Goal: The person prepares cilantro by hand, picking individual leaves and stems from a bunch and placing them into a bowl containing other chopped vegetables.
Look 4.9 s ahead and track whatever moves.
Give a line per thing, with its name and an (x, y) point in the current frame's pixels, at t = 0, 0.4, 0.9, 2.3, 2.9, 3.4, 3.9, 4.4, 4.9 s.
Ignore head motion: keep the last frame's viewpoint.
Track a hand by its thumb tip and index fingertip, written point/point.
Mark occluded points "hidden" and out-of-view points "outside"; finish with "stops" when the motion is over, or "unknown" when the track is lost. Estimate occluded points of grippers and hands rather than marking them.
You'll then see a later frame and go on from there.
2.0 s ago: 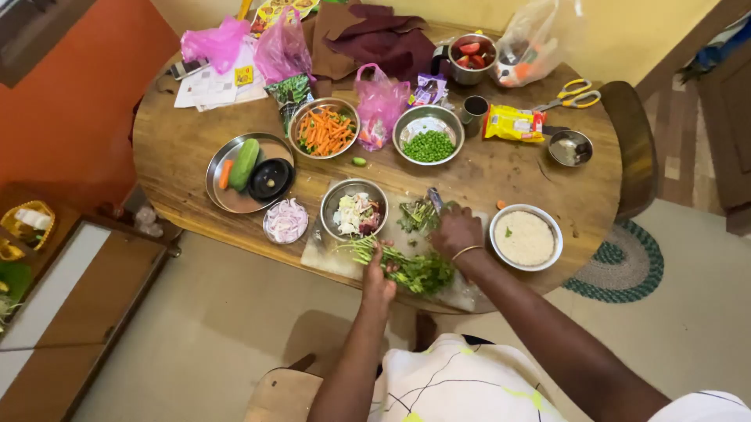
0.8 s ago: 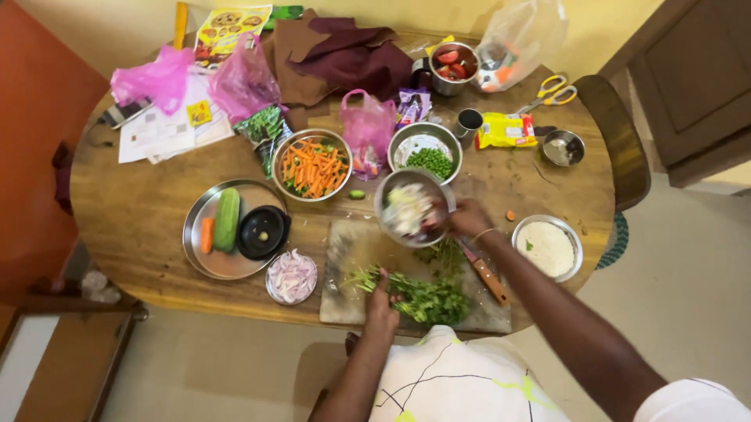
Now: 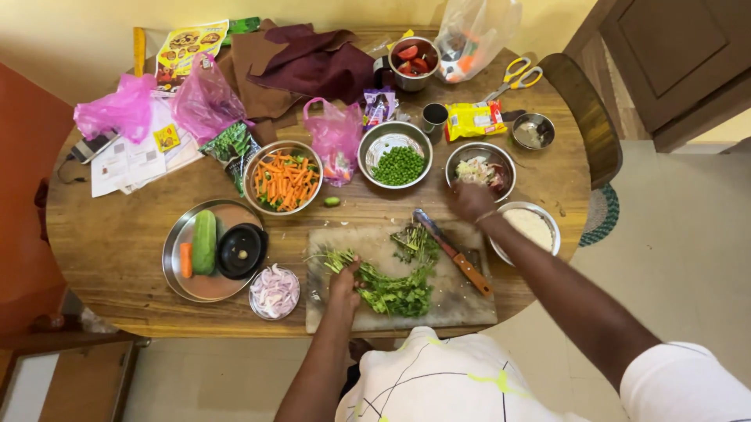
bunch of cilantro: (383, 287) (365, 286) (354, 287) (315, 254) (334, 253) (352, 256) (376, 266) (346, 267) (351, 262)
clump of cilantro root trimmings: (414, 244) (398, 242) (400, 234) (483, 165) stops
left hand: (359, 255)/(361, 260) (356, 252)/(363, 250) (343, 248)/(335, 251) (302, 220)/(309, 219) (331, 217)/(337, 216) (372, 249)/(366, 246) (392, 263)/(394, 254) (384, 254)/(371, 230) (412, 249)/(415, 246)
right hand: (448, 196)/(452, 193) (391, 246)/(417, 221) (404, 237)/(413, 221) (422, 280)/(412, 272) (482, 146)/(484, 140) (449, 211)/(445, 187) (406, 256)/(408, 249) (427, 257)/(427, 250) (429, 259)/(428, 252)

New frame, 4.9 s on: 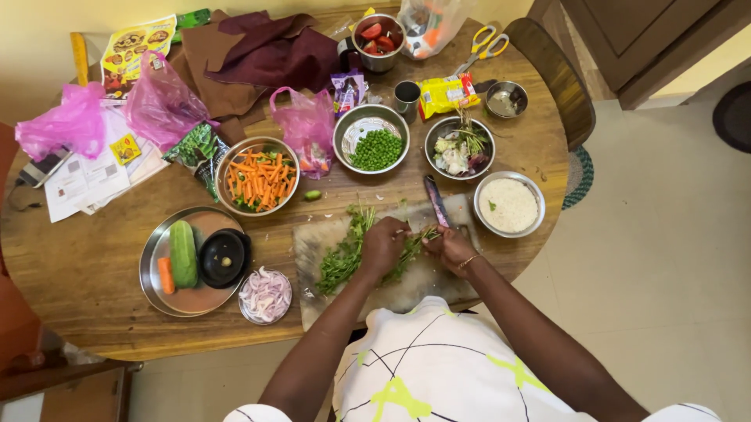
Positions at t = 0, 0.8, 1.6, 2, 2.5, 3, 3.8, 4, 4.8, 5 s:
left hand: (406, 232)/(409, 228) (417, 207)/(415, 201) (420, 263)/(421, 256) (414, 255)/(414, 252) (414, 261)/(413, 254) (416, 253)/(413, 252) (447, 156)/(443, 145) (453, 154)/(451, 148) (445, 157)/(457, 128) (434, 150)/(437, 145)
right hand: (424, 240)/(422, 233) (421, 216)/(417, 206) (467, 151)/(466, 137) (427, 239)/(426, 236) (428, 237)/(427, 234) (462, 164)/(460, 162) (460, 151)/(453, 132) (467, 148)/(463, 131) (521, 123)/(521, 108) (502, 141)/(505, 124)

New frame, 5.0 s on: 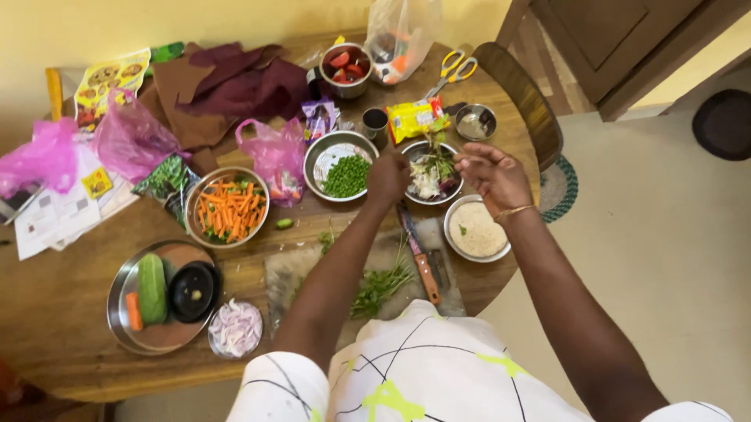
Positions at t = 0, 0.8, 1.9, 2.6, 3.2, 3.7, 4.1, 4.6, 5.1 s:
left hand: (406, 173)/(408, 168) (378, 266)/(378, 256) (394, 278)/(394, 270) (396, 269)/(390, 251) (414, 208)/(414, 204) (403, 198)/(406, 199) (395, 193)/(402, 198) (411, 201)/(410, 194) (405, 206)/(403, 202)
right hand: (467, 165)/(468, 148) (415, 247)/(409, 240) (412, 259)/(410, 237) (433, 234)/(424, 230) (447, 191)/(437, 189) (436, 187)/(429, 185) (430, 193)/(433, 178) (421, 197)/(422, 181) (411, 201)/(418, 180)

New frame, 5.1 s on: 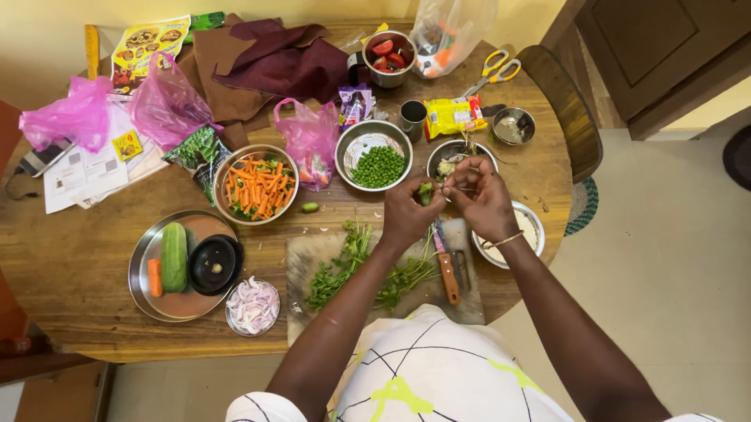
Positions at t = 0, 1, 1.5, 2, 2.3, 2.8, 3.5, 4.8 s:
long cilantro stem: hidden hidden hidden hidden hidden (404, 238) (399, 215) (447, 161)
left hand: (441, 194)/(438, 191) (347, 247)/(346, 241) (318, 266)/(312, 243) (348, 269)/(347, 255) (403, 272)/(405, 268) (387, 252)/(387, 248) (367, 245)/(372, 242) (386, 256)/(389, 251)
right hand: (447, 191)/(456, 170) (470, 162)/(461, 152) (429, 277)/(426, 275) (416, 273)/(424, 269) (424, 275)/(427, 270) (417, 253)/(413, 245) (412, 204)/(403, 201) (445, 162)/(443, 155)

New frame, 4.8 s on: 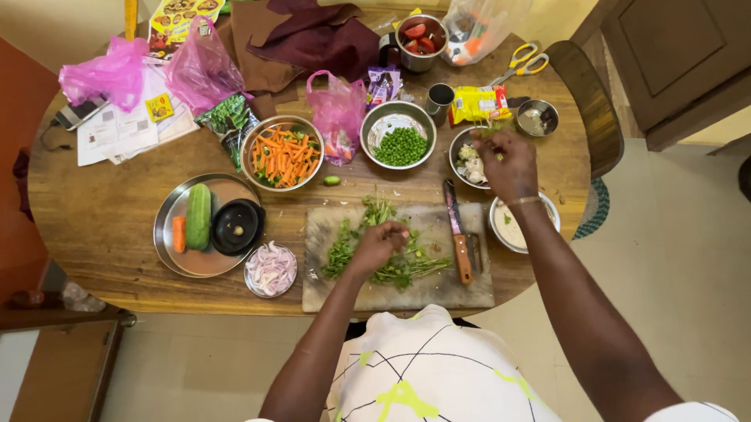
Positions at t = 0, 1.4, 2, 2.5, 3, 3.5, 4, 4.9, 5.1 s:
long cilantro stem: (481, 143) (448, 168) stops
left hand: (406, 235)/(408, 231) (409, 285)/(401, 276) (412, 256)/(410, 238) (402, 279)/(405, 277) (396, 275)/(401, 263) (390, 266)/(389, 256) (362, 262)/(363, 251) (391, 274)/(393, 270) (393, 282)/(396, 280)
right hand: (478, 146)/(476, 138) (418, 262)/(420, 252) (436, 251)/(433, 249) (452, 269)/(446, 271) (438, 249)/(440, 244) (442, 257)/(436, 249) (423, 255)/(416, 246) (427, 249)/(428, 246) (426, 262)/(426, 260)

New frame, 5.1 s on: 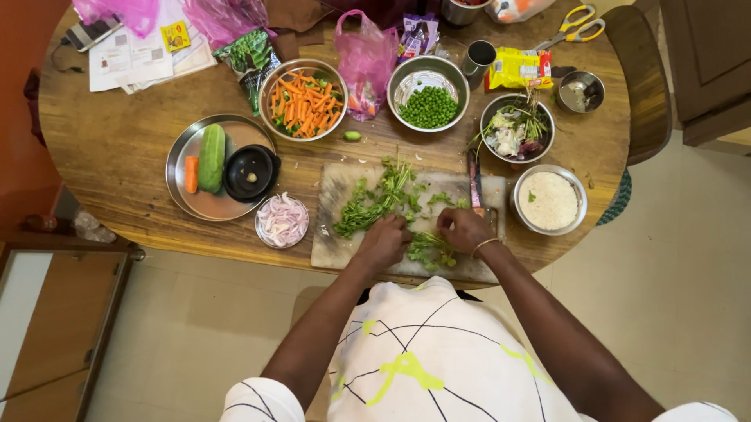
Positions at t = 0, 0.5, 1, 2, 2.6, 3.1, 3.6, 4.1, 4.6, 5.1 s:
left hand: (406, 245)/(409, 244) (417, 236)/(420, 224) (442, 244)/(443, 239) (415, 237)/(424, 230) (427, 222)/(427, 214) (413, 197)/(414, 194) (402, 186)/(399, 178) (430, 209)/(423, 182) (404, 213)/(410, 201) (391, 226)/(397, 220)
right hand: (442, 229)/(442, 228) (447, 245)/(449, 242) (464, 239)/(458, 238) (528, 202)/(524, 202) (526, 120)/(529, 111) (454, 182)/(451, 172) (454, 182)/(452, 184) (471, 201)/(464, 194) (429, 249)/(417, 238) (455, 231)/(445, 225)

